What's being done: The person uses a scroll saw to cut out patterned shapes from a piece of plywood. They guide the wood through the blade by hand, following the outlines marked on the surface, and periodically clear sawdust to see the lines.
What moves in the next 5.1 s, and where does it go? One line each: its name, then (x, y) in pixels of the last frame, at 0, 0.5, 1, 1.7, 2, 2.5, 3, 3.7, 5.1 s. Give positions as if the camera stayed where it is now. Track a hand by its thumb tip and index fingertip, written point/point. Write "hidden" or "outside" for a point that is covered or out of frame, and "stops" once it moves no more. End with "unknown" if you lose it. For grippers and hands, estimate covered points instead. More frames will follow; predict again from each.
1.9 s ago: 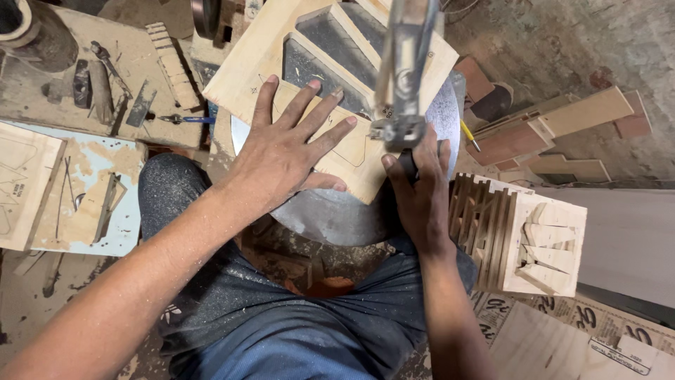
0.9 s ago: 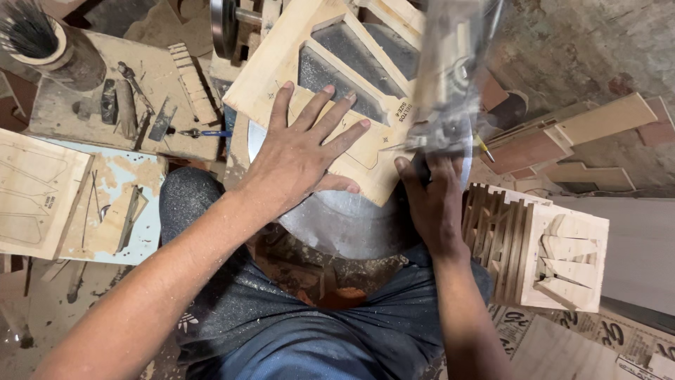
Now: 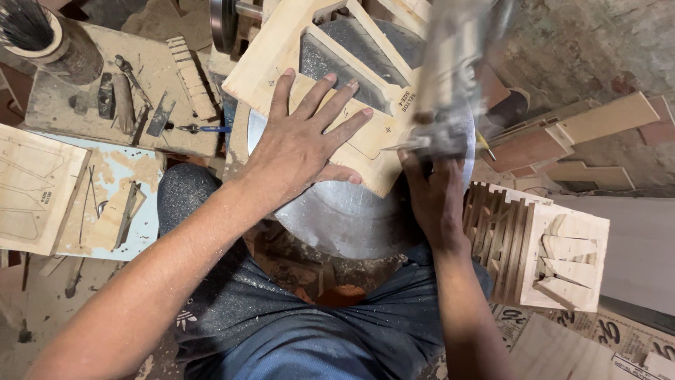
plywood panel with cut-out slots: (342, 70) (338, 68) (306, 79) (294, 84) (286, 87) (282, 126) (274, 150) (292, 185) (290, 175)
left hand: (355, 187)/(367, 114) (360, 182)/(362, 107) (346, 191)/(348, 129) (347, 185)/(343, 126) (349, 184)/(339, 127) (216, 73)/(197, 35) (203, 142)/(209, 137) (221, 208)/(232, 196) (219, 200)/(234, 188)
right hand: (406, 150)/(415, 135) (383, 177)/(409, 144) (392, 170)/(402, 153) (386, 164)/(391, 158) (375, 169)/(395, 142) (384, 158)/(398, 127) (396, 153)/(406, 127) (398, 143)/(397, 124) (402, 131)/(412, 105)

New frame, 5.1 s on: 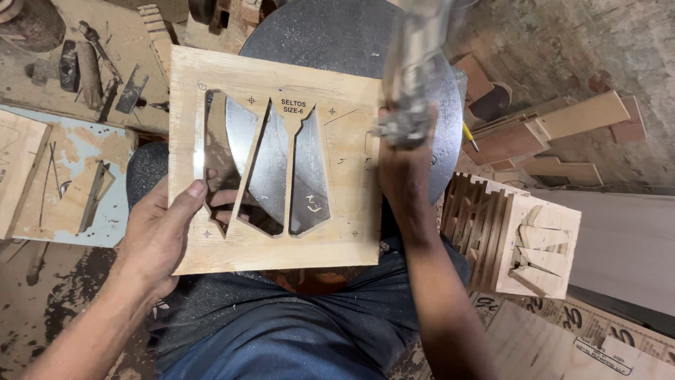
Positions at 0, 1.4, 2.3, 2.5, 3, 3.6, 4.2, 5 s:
plywood panel with cut-out slots: (277, 163) (281, 154) (275, 140) (276, 148) (279, 142) (274, 141) (274, 149) (278, 144)
left hand: (200, 188)/(216, 175) (202, 174)/(216, 158) (212, 141)/(203, 113) (212, 146)/(205, 121) (217, 145)/(210, 125) (216, 143)/(169, 97) (354, 165)/(355, 108) (359, 163)/(358, 104)
right hand: (394, 121)/(404, 94) (385, 103)/(391, 76) (387, 104)/(394, 78) (390, 114)/(385, 101) (388, 110)/(391, 96) (388, 100)/(392, 71) (385, 92)/(386, 64) (449, 89)/(453, 70)

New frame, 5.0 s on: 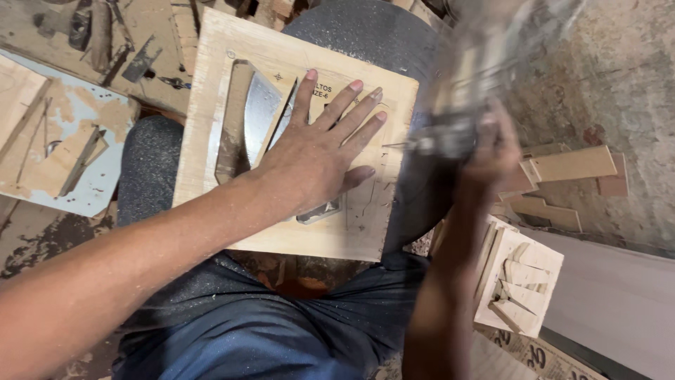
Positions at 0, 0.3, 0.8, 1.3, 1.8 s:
plywood panel with cut-out slots: (295, 141) (302, 140) (318, 154) (339, 174) (375, 170)
tapered plywood cut-out piece: hidden hidden (384, 170) (280, 123) (177, 76)
left hand: (372, 176)/(381, 118) (373, 169)/(378, 117) (379, 145)/(366, 131) (268, 176)/(263, 124) (187, 121)/(173, 90)
right hand: (467, 121)/(473, 104) (442, 150)/(457, 138) (275, 233)/(231, 224) (368, 272)/(296, 272) (329, 226)/(294, 206)

